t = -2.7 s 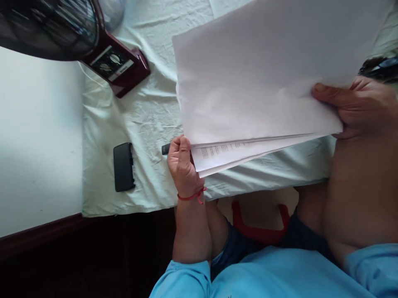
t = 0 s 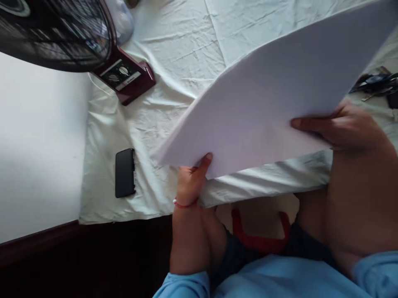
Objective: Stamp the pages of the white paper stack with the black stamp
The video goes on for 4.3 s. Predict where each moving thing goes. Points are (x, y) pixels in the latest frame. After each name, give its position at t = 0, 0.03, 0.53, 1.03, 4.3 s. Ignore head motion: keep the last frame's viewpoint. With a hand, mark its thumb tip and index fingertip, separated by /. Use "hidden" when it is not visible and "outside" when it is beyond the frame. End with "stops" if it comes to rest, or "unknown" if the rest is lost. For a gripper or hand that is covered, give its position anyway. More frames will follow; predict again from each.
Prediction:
white paper stack: (271, 103) (271, 101) (267, 106) (261, 104) (256, 93)
black stapler-like stamp: (173, 156) (173, 156) (173, 156) (188, 152) hidden
right hand: (288, 124)/(295, 117) (288, 124)/(294, 119) (287, 123)/(290, 120) (281, 122)/(285, 121) (290, 116)/(294, 102)

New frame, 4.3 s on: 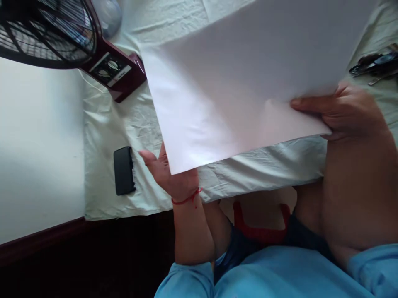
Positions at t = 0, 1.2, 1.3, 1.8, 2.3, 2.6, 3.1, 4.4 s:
white paper stack: (252, 83) (260, 86) (256, 85) (253, 83) (249, 84) (252, 86) (255, 81) (256, 79)
right hand: (288, 107)/(293, 92) (288, 92)/(301, 83) (288, 92)/(300, 83) (290, 95)/(302, 82) (290, 92)/(299, 81) (288, 98)/(297, 86) (289, 91)/(298, 82) (293, 90)/(306, 79)

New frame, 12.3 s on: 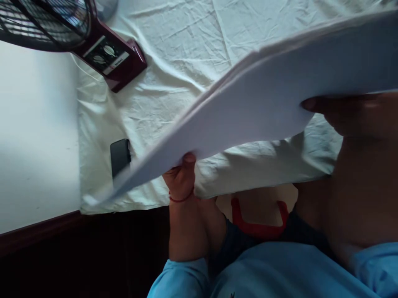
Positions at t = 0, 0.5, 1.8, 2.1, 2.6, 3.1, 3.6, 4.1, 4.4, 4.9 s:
white paper stack: (249, 103) (263, 91) (278, 72) (274, 69) (279, 74) (281, 79) (277, 81) (278, 81) (277, 81) (282, 78)
left hand: (187, 151)/(187, 144) (202, 144)/(193, 139) (213, 136)/(209, 152) (209, 135)/(210, 147) (212, 137)/(205, 145) (217, 150)/(205, 132) (212, 148)/(198, 132) (209, 148)/(197, 132) (210, 148)/(196, 131) (203, 142)/(200, 138)
right hand: (297, 107)/(317, 91) (307, 104)/(310, 97) (316, 84)/(327, 73) (321, 80)/(336, 66) (317, 81)/(328, 72) (312, 85)/(320, 78) (311, 88)/(317, 79) (313, 87)/(317, 80) (311, 85)/(318, 79) (311, 79)/(318, 78)

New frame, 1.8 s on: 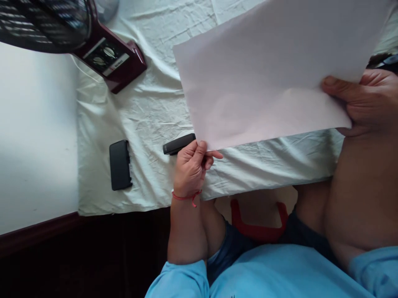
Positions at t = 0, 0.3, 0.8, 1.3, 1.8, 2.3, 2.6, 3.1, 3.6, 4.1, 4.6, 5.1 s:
white paper stack: (277, 74) (273, 72) (278, 77) (280, 82) (276, 84) (277, 83) (276, 84) (281, 80) (277, 76) (276, 79) (283, 77) (279, 81)
left hand: (213, 138)/(209, 154) (209, 137)/(209, 149) (211, 138)/(205, 147) (217, 152)/(205, 134) (211, 150)/(197, 134) (208, 150)/(197, 134) (209, 150)/(196, 133) (202, 143)/(199, 140) (206, 144)/(188, 129) (208, 135)/(206, 145) (201, 138)/(192, 135) (178, 141)/(178, 137)
right hand: (315, 86)/(325, 75) (320, 83)/(334, 69) (316, 84)/(327, 75) (311, 88)/(319, 81) (310, 90)/(316, 82) (311, 90)/(316, 82) (310, 88)/(317, 81) (310, 81)/(317, 81) (315, 81)/(321, 79) (313, 85)/(318, 84) (306, 87)/(314, 84) (299, 94)/(304, 88)

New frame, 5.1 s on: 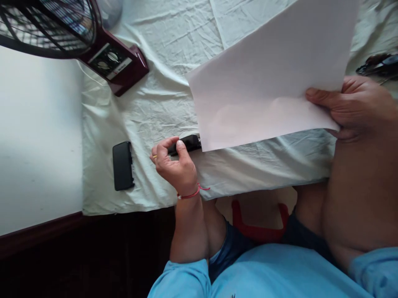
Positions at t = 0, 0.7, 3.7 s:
white paper stack: (277, 83) (274, 84) (252, 98)
left hand: (178, 143)/(179, 139) (185, 142)/(187, 134) unknown
right hand: (297, 96)/(302, 90) (296, 99)/(298, 91) (286, 100)/(286, 103)

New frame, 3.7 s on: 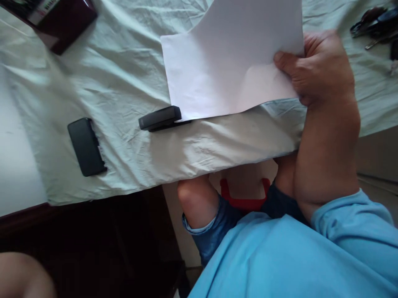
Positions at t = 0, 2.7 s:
white paper stack: (236, 60) (234, 11)

